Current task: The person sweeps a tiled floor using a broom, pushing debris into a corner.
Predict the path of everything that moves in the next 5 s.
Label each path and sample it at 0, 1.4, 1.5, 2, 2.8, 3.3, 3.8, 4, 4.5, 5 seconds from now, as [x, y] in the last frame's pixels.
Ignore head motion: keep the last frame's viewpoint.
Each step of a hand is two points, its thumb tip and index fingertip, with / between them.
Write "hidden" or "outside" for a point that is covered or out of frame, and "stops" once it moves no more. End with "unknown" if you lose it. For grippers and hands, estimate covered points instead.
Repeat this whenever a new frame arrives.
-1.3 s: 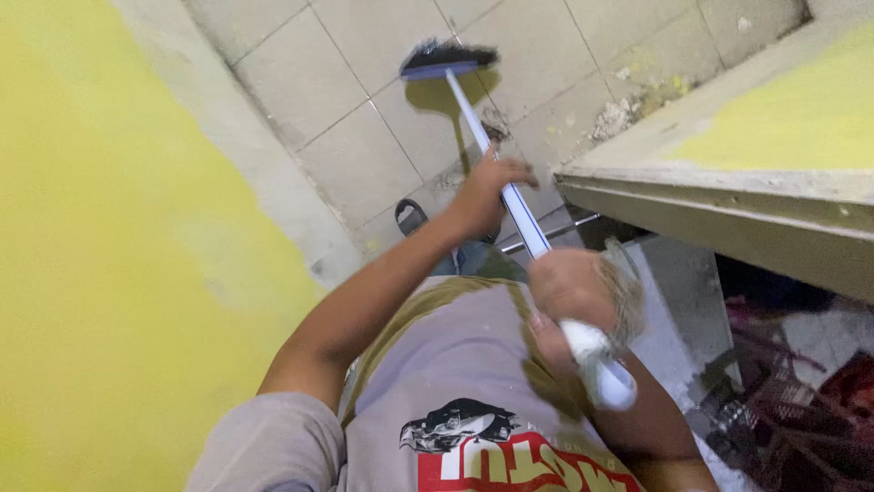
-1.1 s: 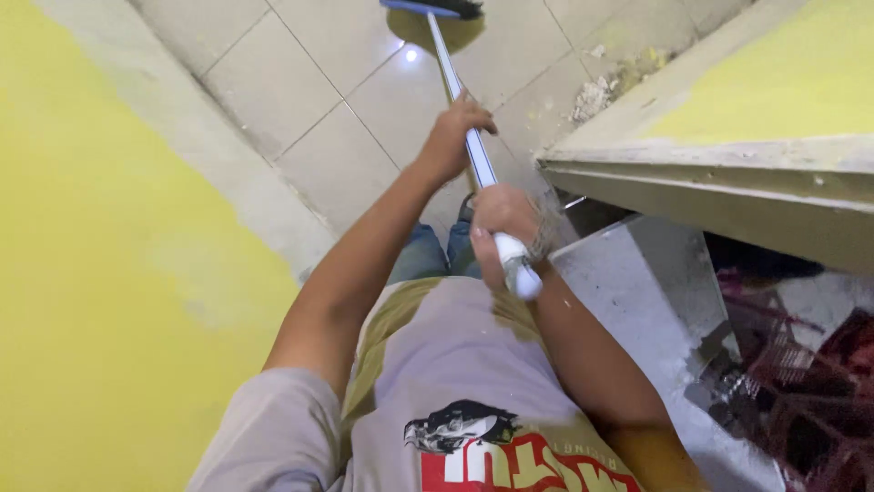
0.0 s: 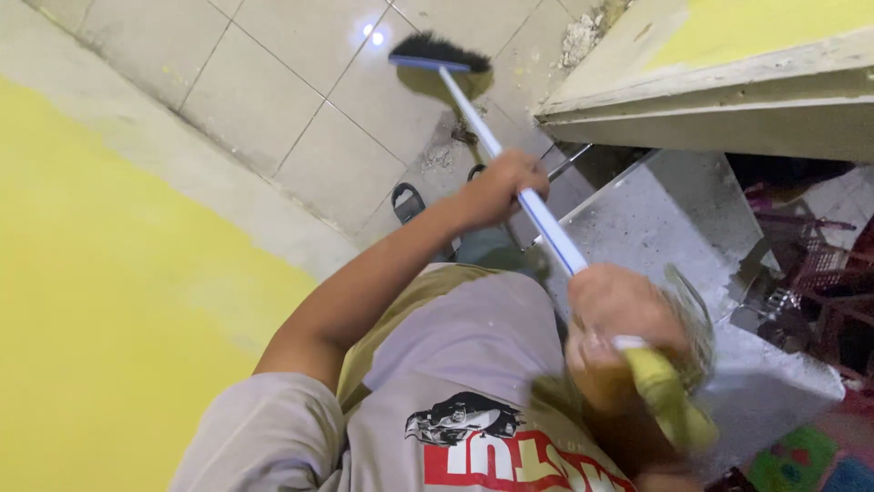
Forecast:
broom with pale blue handle and black bristles: [489, 142] [486, 130] [492, 148] [500, 207] [434, 184] [482, 205] [478, 180] [496, 226] [495, 315] [478, 262]
left hand: [537, 196]/[539, 196] [521, 178]/[519, 176] [523, 197]/[521, 195] [538, 249]/[543, 248] [481, 217]/[478, 217] [518, 233]/[526, 233] [502, 182]/[491, 185] [524, 223]/[506, 231] [548, 308]/[533, 311] [503, 248]/[493, 252]
right hand: [587, 335]/[601, 335] [549, 245]/[558, 247] [558, 281]/[568, 282] [625, 362]/[631, 353] [464, 324]/[483, 332] [575, 377]/[598, 375] [529, 291]/[551, 288] [560, 345]/[584, 340] [598, 476]/[617, 469] [523, 377]/[538, 375]

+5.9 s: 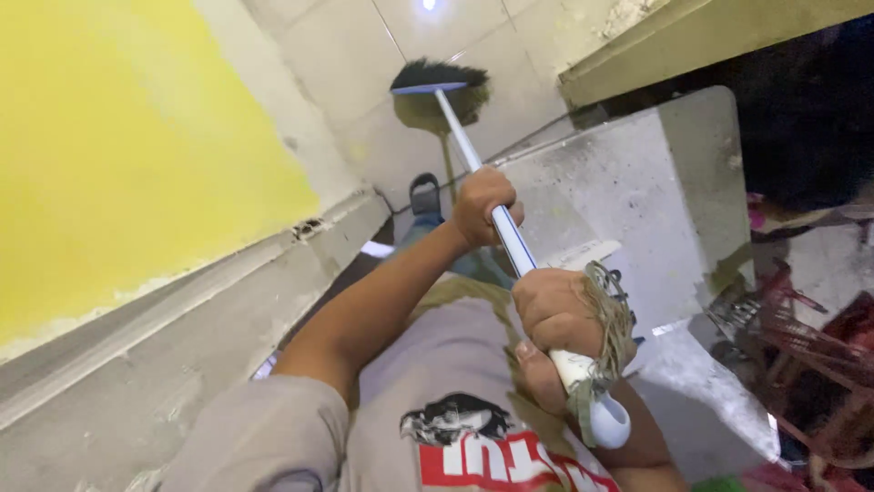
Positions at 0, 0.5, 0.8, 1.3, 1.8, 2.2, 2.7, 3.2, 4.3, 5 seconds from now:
broom with pale blue handle and black bristles: [474, 161] [494, 158] [480, 228] [444, 186] [448, 233] [441, 327] [429, 295] [450, 317] [425, 362] [404, 300]
left hand: [515, 212]/[495, 215] [521, 203]/[502, 198] [518, 258]/[498, 253] [493, 208]/[477, 214] [488, 242]/[477, 244] [492, 337]/[481, 335] [477, 308]/[469, 294] [487, 317]/[482, 312] [476, 361]/[472, 358] [446, 294]/[452, 286]
right hand: [517, 340]/[543, 345] [514, 277]/[529, 285] [531, 348]/[549, 360] [493, 337]/[501, 335] [485, 367]/[501, 363] outside [460, 474]/[468, 481] [488, 461]/[498, 462] outside [413, 440]/[423, 434]

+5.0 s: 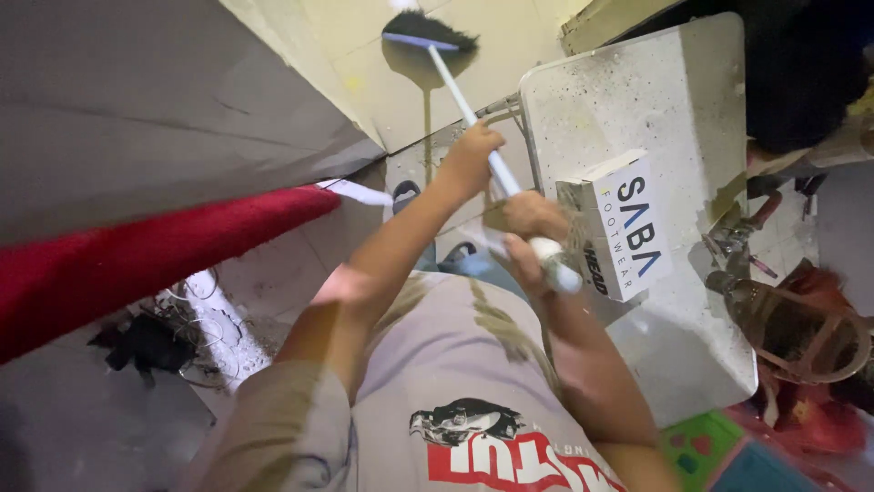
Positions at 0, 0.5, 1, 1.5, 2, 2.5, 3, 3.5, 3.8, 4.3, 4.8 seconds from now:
broom with pale blue handle and black bristles: [471, 120] [516, 252] [539, 323] [525, 302] [507, 261] [528, 303] [500, 258] [527, 271] [490, 201] [500, 284] [537, 299]
left hand: [492, 157]/[502, 143] [523, 272]/[529, 263] [554, 342]/[567, 324] [529, 305]/[538, 299] [517, 273]/[519, 272] [532, 311]/[551, 298] [512, 276]/[506, 271] [543, 302]/[555, 287] [508, 222]/[512, 214] [526, 306]/[538, 303] [544, 319]/[559, 314]
right hand: [506, 237]/[515, 232] [582, 404]/[600, 390] outside [561, 450]/[578, 453] [527, 393]/[545, 396] [582, 477]/[602, 491] [550, 407]/[566, 407] [606, 474]/[624, 473] [515, 315]/[526, 318] [561, 441]/[577, 430] [591, 457]/[604, 460]

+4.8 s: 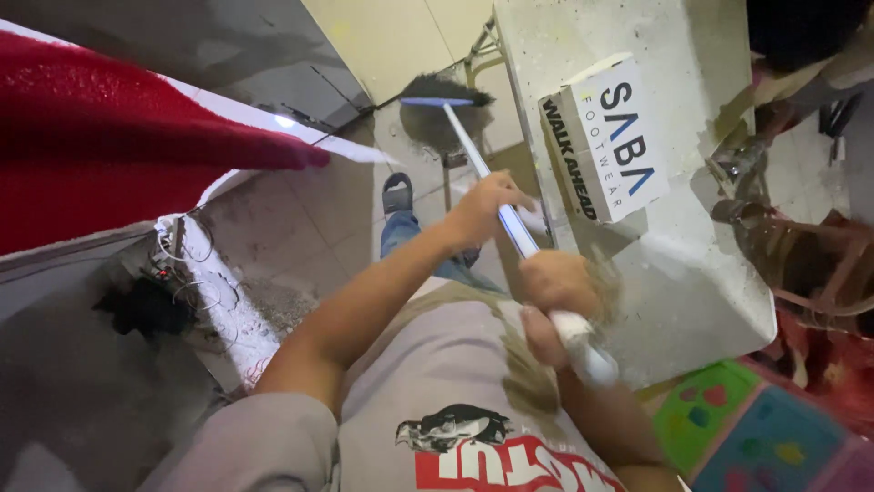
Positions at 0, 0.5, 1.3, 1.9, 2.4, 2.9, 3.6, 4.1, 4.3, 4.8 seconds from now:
broom with pale blue handle and black bristles: [483, 171] [491, 194] [465, 184] [458, 184] [509, 267] [454, 242] [475, 317] [507, 258] [531, 310] [537, 345]
left hand: [511, 223]/[525, 213] [522, 236]/[533, 239] [506, 230]/[516, 232] [483, 216]/[485, 213] [534, 290]/[551, 278] [484, 258]/[484, 259] [511, 347]/[520, 337] [519, 273]/[521, 273] [545, 333]/[547, 331] [551, 355]/[568, 344]
right hand: [526, 305]/[539, 304] [513, 319]/[531, 324] [502, 305]/[518, 305] [504, 314]/[519, 309] [591, 416]/[608, 415] [493, 364]/[506, 371] outside [530, 391]/[542, 391] [584, 465]/[595, 465] outside

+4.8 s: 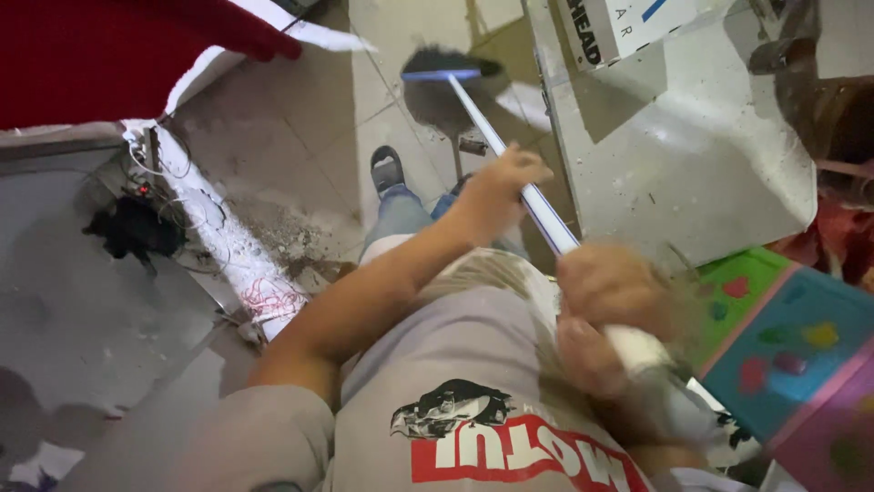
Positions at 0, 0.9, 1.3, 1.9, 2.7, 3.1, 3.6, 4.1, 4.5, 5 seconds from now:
broom with pale blue handle and black bristles: [497, 146] [469, 194] [478, 146] [492, 78] [531, 68] [538, 68] [471, 135] [480, 203] [518, 172] [536, 259]
left hand: [529, 195]/[548, 176] [507, 253]/[514, 240] [502, 216]/[530, 191] [507, 143]/[513, 128] [526, 140]/[542, 121] [522, 150]/[541, 125] [480, 201]/[490, 197] [483, 264]/[498, 264] [503, 212]/[504, 213] [512, 299]/[517, 302]
right hand: [577, 325]/[590, 318] [507, 358]/[522, 359] [504, 341]/[531, 344] [490, 232]/[513, 225] [545, 224]/[579, 215] [559, 252]/[595, 243] [462, 308]/[490, 304] [448, 402]/[468, 403] [513, 331]/[529, 337] [579, 468]/[583, 470]

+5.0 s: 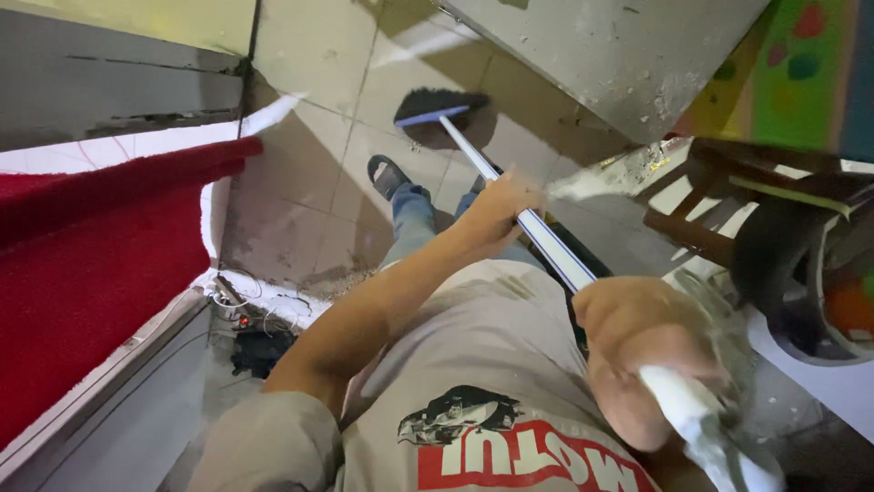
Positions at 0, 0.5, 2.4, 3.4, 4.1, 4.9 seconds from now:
broom with pale blue handle and black bristles: [490, 174] [470, 144] [433, 191] [394, 142] [332, 138] [246, 9]
left hand: [526, 219]/[531, 218] [498, 175]/[497, 168] [477, 211]/[482, 192] [445, 166]/[439, 145] [390, 156]/[385, 131] [339, 26]/[328, 14]
right hand: [599, 370]/[616, 367] [542, 300]/[562, 298] [527, 366]/[543, 358] [487, 289]/[503, 291] [390, 266]/[400, 260] [274, 75]/[294, 87]

